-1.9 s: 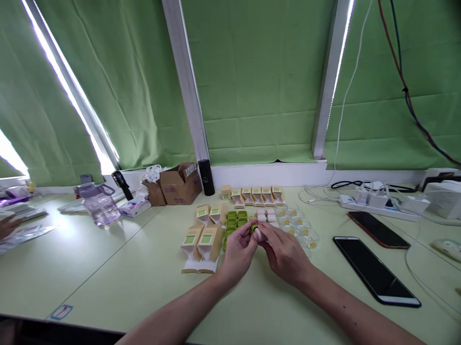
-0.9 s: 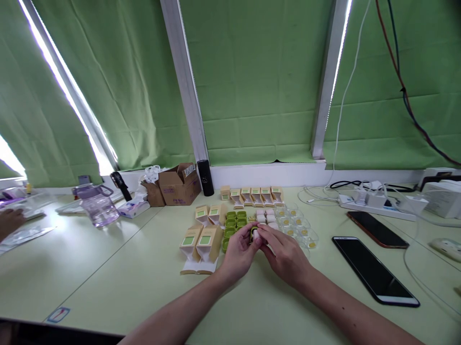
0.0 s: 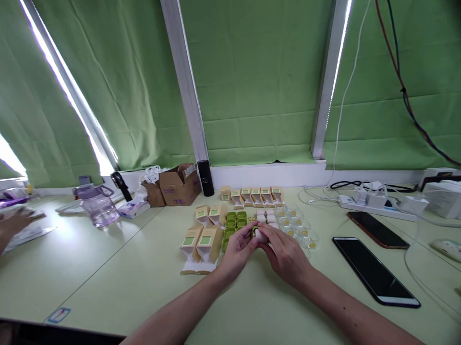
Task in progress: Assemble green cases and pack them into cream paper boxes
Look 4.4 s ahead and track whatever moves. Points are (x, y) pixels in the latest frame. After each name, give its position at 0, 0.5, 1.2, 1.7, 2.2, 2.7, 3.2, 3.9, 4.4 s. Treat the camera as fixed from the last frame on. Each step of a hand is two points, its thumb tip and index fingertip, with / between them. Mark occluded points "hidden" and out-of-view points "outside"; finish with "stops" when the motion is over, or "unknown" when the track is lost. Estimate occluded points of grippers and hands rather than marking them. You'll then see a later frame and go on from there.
green lid with white insert: (258, 233) (259, 233) (260, 229) (261, 229) (261, 232) (257, 226) (250, 224) (245, 220) (243, 218)
clear case base with yellow spot: hidden hidden hidden hidden hidden hidden hidden (301, 258) (277, 231)
left hand: (260, 239)/(261, 221) (256, 236)/(259, 220) (256, 231)/(263, 225) (254, 238)/(254, 217) (256, 239)/(261, 223) (256, 234)/(255, 220) (247, 221)/(252, 232) (242, 219)/(244, 228) (240, 218)/(243, 224)
right hand: (263, 241)/(256, 228) (262, 243)/(258, 224) (267, 235)/(263, 223) (268, 229)/(265, 223) (269, 225)/(264, 232) (272, 227)/(266, 231) (274, 223)/(270, 228) (314, 262)/(305, 259) (277, 234)/(280, 228)

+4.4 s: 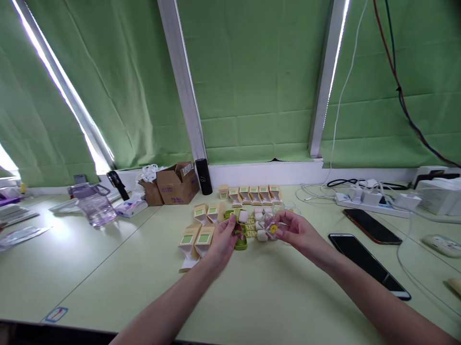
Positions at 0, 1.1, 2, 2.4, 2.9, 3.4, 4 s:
green lid with white insert: (240, 216) (241, 201) (249, 218) (250, 218) (251, 220) (252, 221) (254, 222)
clear case base with yellow spot: (274, 228) (260, 225) (261, 224) (260, 225) (257, 226) (256, 229) (256, 231)
left hand: (238, 216)/(240, 221) (238, 202)/(242, 208) (247, 217)/(249, 224) (248, 217)/(249, 227) (248, 218)/(251, 223) (250, 221)/(253, 218) (251, 222)/(253, 220)
right hand: (274, 231)/(277, 225) (260, 225)/(262, 216) (274, 217)/(264, 215) (264, 225)/(263, 217) (260, 227)/(257, 217) (258, 231)/(258, 218) (255, 235)/(257, 215)

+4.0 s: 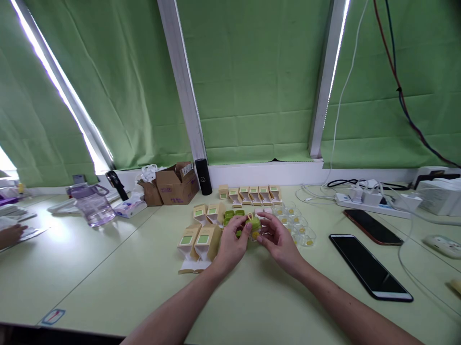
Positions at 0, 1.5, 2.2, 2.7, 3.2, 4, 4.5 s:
green lid with white insert: (254, 223) (257, 220) (258, 220) (258, 224) (258, 228) (263, 249) (266, 248)
clear case base with yellow spot: (256, 232) (264, 223) (266, 222) (263, 227) (263, 234) (264, 260) (266, 259)
left hand: (252, 223)/(254, 220) (252, 228)/(253, 213) (255, 228)/(251, 215) (260, 236)/(255, 215) (259, 240)/(257, 222) (265, 266)/(265, 247) (254, 232)/(253, 225)
right hand: (256, 237)/(257, 216) (270, 222)/(264, 213) (271, 221)/(267, 210) (261, 235)/(268, 211) (276, 219)/(274, 209) (277, 217)/(274, 213) (276, 217)/(273, 214)

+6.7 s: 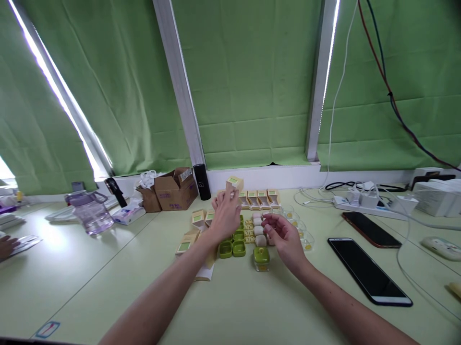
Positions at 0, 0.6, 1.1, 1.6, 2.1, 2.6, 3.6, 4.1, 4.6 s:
cream paper box: (234, 187) (261, 212) (263, 215) (252, 231) (251, 231) (232, 215) (236, 222) (239, 218) (240, 219)
left hand: (238, 206)/(242, 192) (259, 262)/(270, 238) (254, 228)/(251, 206) (245, 234)/(250, 224) (242, 233)/(248, 230) (242, 228)/(236, 213) (243, 221)/(236, 216) (243, 219)/(237, 216) (247, 232)/(241, 211)
right hand: (265, 223)/(264, 218) (268, 216)/(262, 215) (261, 228)/(264, 217) (270, 231)/(269, 210) (270, 229)/(267, 219) (270, 230)/(267, 218) (267, 231)/(255, 219) (263, 225)/(251, 219) (267, 225)/(259, 215)

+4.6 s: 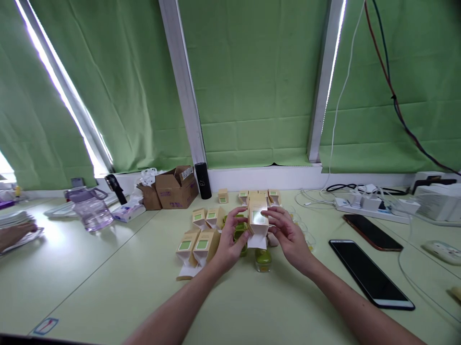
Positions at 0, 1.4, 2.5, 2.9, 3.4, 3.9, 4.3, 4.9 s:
left hand: (251, 231)/(245, 210) (252, 232)/(251, 217) (255, 235)/(253, 220) (257, 238)/(255, 217) (270, 257)/(254, 212) (258, 242)/(251, 215) (255, 239)/(248, 216) (254, 237)/(247, 217)
right hand: (272, 225)/(263, 215) (267, 235)/(262, 220) (269, 232)/(264, 224) (270, 233)/(266, 221) (270, 231)/(269, 219) (273, 233)/(266, 221) (272, 237)/(264, 223) (268, 241)/(262, 225)

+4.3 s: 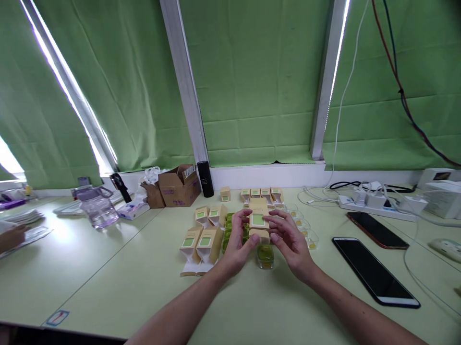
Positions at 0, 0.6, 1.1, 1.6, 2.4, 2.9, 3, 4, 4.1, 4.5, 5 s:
green lid with white insert: (265, 253) (265, 253) (265, 253) (265, 253) (265, 253) (265, 253) (265, 253) (265, 253) (264, 252) (271, 238) (283, 214)
clear case base with yellow spot: (266, 264) (266, 264) (266, 264) (266, 264) (266, 264) (266, 264) (266, 264) (266, 264) (264, 263) (272, 248) (282, 224)
cream paper box: (259, 218) (258, 217) (259, 217) (259, 216) (258, 216) (258, 213) (257, 212) (240, 218) (241, 219) (247, 227) (263, 247)
left hand: (257, 235)/(250, 213) (256, 234)/(249, 213) (258, 235)/(250, 215) (258, 233)/(250, 216) (257, 230)/(250, 218) (254, 229)/(251, 214) (254, 229)/(251, 212) (247, 219)/(238, 208) (246, 220)/(237, 208) (251, 231)/(246, 216) (266, 255)/(261, 233)
right hand: (274, 233)/(266, 220) (270, 237)/(264, 222) (269, 235)/(265, 222) (269, 235)/(264, 224) (270, 232)/(264, 225) (267, 234)/(262, 221) (267, 235)/(261, 221) (267, 250)/(262, 244) (266, 260)/(262, 248) (275, 247)/(272, 239) (281, 221)/(280, 208)

